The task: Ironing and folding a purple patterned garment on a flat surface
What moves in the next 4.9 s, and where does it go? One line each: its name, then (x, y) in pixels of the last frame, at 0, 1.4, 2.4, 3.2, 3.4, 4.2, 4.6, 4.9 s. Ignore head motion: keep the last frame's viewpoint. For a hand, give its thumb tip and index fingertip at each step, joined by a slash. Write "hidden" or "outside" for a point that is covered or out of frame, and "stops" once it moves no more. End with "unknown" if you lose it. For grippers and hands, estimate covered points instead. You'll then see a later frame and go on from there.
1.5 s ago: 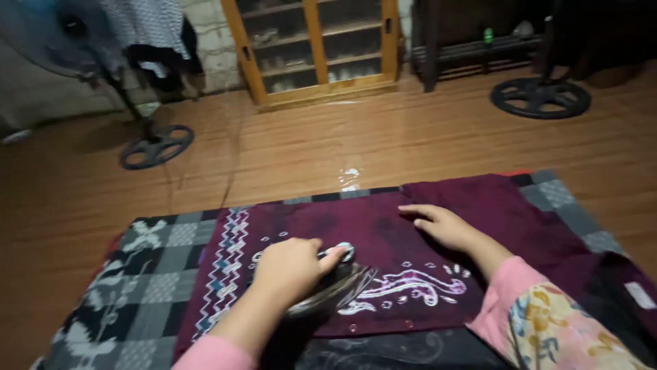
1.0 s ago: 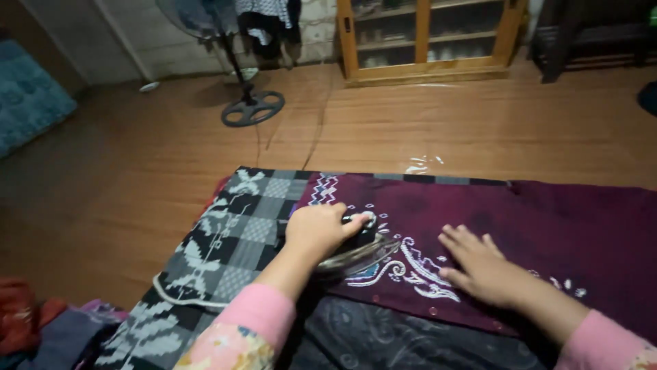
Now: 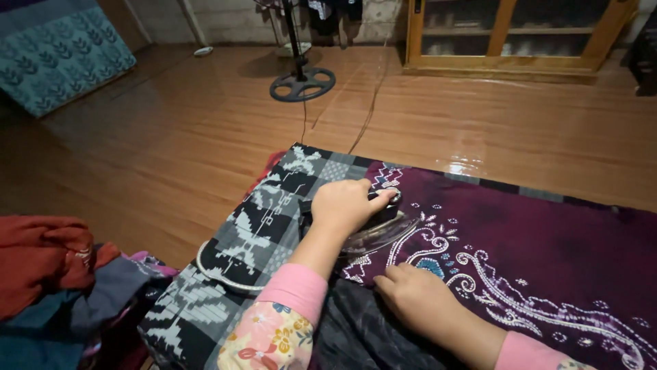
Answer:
black and silver clothes iron: (361, 226) (299, 240) (274, 170) (288, 174) stops
purple patterned garment: (503, 277) (503, 277) (503, 277) (489, 284) (490, 283) (520, 280) (525, 283) (534, 289)
left hand: (394, 194)/(362, 198) (320, 200)/(294, 214) (226, 168)/(250, 164) (359, 212)/(353, 180) (357, 207)/(369, 198) (358, 208)/(348, 181) (360, 219)/(361, 205) (401, 256)/(413, 246)
right hand: (387, 297)/(383, 287) (345, 345)/(333, 301) (461, 244)/(458, 234) outside outside outside (471, 278)/(459, 246) (470, 284)/(453, 261)

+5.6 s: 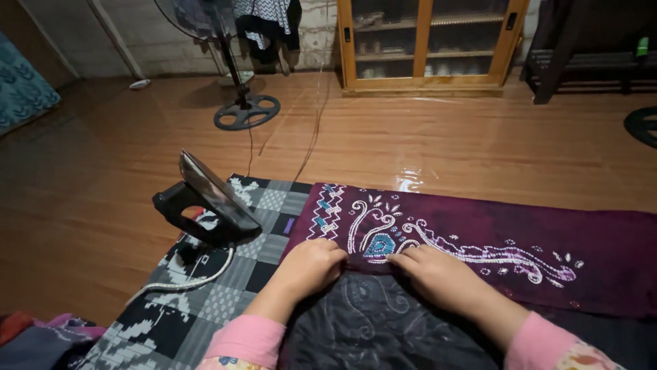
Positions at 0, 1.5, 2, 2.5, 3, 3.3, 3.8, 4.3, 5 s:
black and silver clothes iron: (207, 202) (207, 202) (207, 202) (207, 202) (207, 202) (212, 199) (322, 250) (321, 240) (285, 263)
left hand: (337, 268)/(343, 262) (363, 274)/(367, 264) (329, 266)/(344, 257) (301, 270)/(318, 258) (223, 237)/(209, 220) (205, 219)/(181, 216) (341, 218)/(318, 214) (340, 208)/(315, 213) (296, 241)/(274, 238)
right hand: (412, 282)/(390, 260) (388, 281)/(384, 269) (393, 285)/(379, 274) (397, 287)/(378, 275) (384, 288)/(363, 263) (385, 287)/(355, 261) (388, 289)/(359, 264) (396, 293)/(369, 272) (394, 290)/(361, 270)

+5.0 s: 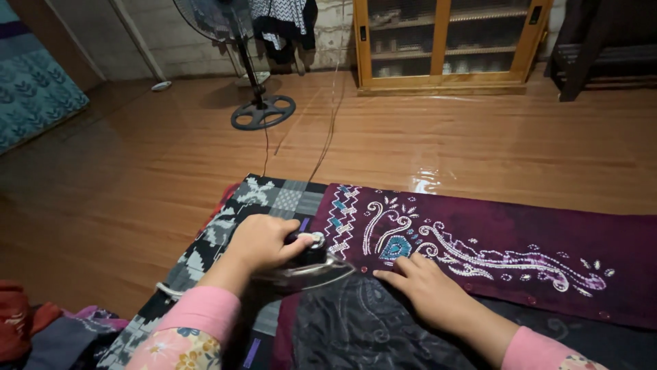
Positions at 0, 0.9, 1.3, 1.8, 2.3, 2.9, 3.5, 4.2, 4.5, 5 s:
black and silver clothes iron: (300, 263) (309, 263) (294, 254) (353, 253) (364, 254) (401, 254) (402, 257) (405, 247) (434, 265) (470, 275)
left hand: (311, 241)/(289, 238) (321, 222)/(298, 234) (300, 206)/(282, 220) (369, 215)/(355, 224) (373, 211)/(360, 219) (413, 213)/(397, 218) (409, 215)/(392, 221) (407, 203)/(390, 210) (435, 218)/(420, 218) (475, 234)/(451, 236)
right hand: (411, 292)/(377, 271) (417, 294)/(399, 279) (430, 289)/(415, 275) (442, 293)/(430, 281) (476, 306)/(457, 291) (487, 312)/(466, 299) (496, 308)/(490, 291) (603, 329)/(593, 313) (603, 332)/(584, 309) (595, 318)/(593, 306)

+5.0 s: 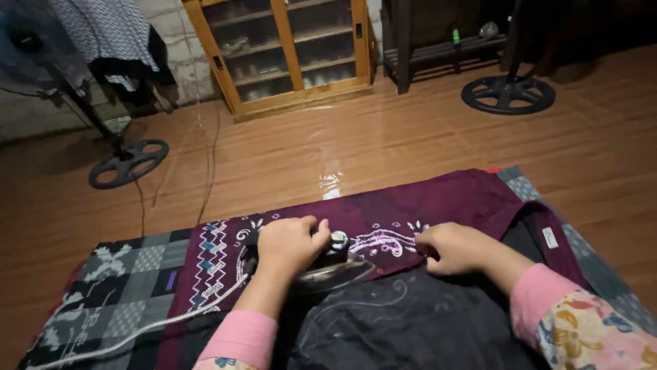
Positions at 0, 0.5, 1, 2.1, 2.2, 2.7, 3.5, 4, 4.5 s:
black and silver clothes iron: (320, 263) (324, 275) (319, 266) (373, 254) (386, 253) (407, 248) (439, 229) (467, 207) (428, 228)
purple patterned garment: (370, 277) (370, 277) (370, 277) (364, 287) (358, 290) (364, 291) (348, 289) (345, 290) (343, 288)
left hand: (327, 226)/(313, 233) (330, 237)/(315, 247) (322, 220)/(311, 230) (386, 211)/(370, 218) (400, 206)/(380, 214) (431, 207)/(406, 217) (488, 195)/(443, 203) (523, 182)/(485, 188) (474, 200)/(433, 206)
right hand: (431, 262)/(428, 253) (446, 274)/(443, 263) (473, 278)/(458, 273) (492, 208)/(492, 194) (506, 214)/(519, 196) (541, 250)/(514, 234) (537, 222)/(534, 218) (541, 222)/(543, 217) (532, 215)/(528, 220)

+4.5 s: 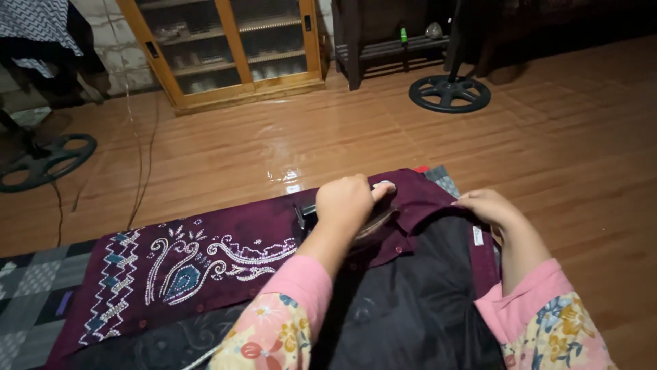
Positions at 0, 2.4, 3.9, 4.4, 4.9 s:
black and silver clothes iron: (357, 218) outside outside stops
purple patterned garment: (282, 283) (306, 272) (311, 275) (315, 279) (307, 276)
left hand: (396, 189)/(362, 196) outside (141, 265)/(148, 237) (137, 260)/(116, 225) (147, 256)/(151, 226)

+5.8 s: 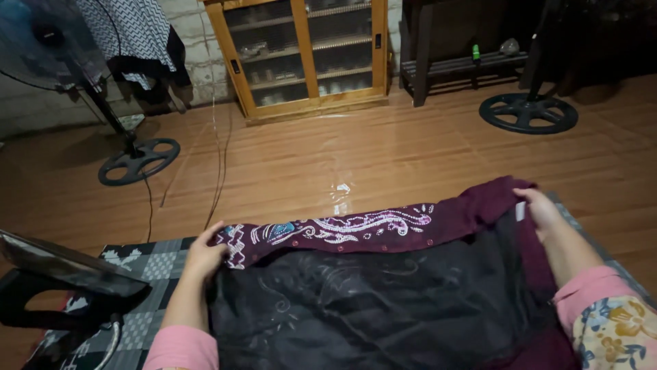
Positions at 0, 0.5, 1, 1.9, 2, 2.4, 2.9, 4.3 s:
purple patterned garment: (375, 288) (379, 287) (382, 281) (375, 289) (374, 289) (371, 275) (379, 265) (378, 275)
left hand: (226, 248)/(220, 223) (220, 253)/(216, 233) (221, 268)/(200, 247) (202, 361)/(200, 342) (204, 356)/(201, 331) (424, 325)/(409, 284) (490, 298)/(491, 294) (231, 316)/(208, 296)
right hand: (516, 191)/(500, 198) (534, 190)/(527, 196) (516, 206)/(530, 199) (545, 283)/(532, 243) (546, 282)/(544, 239) (552, 292)/(534, 235) (538, 238)/(546, 236) (344, 312)/(328, 274)

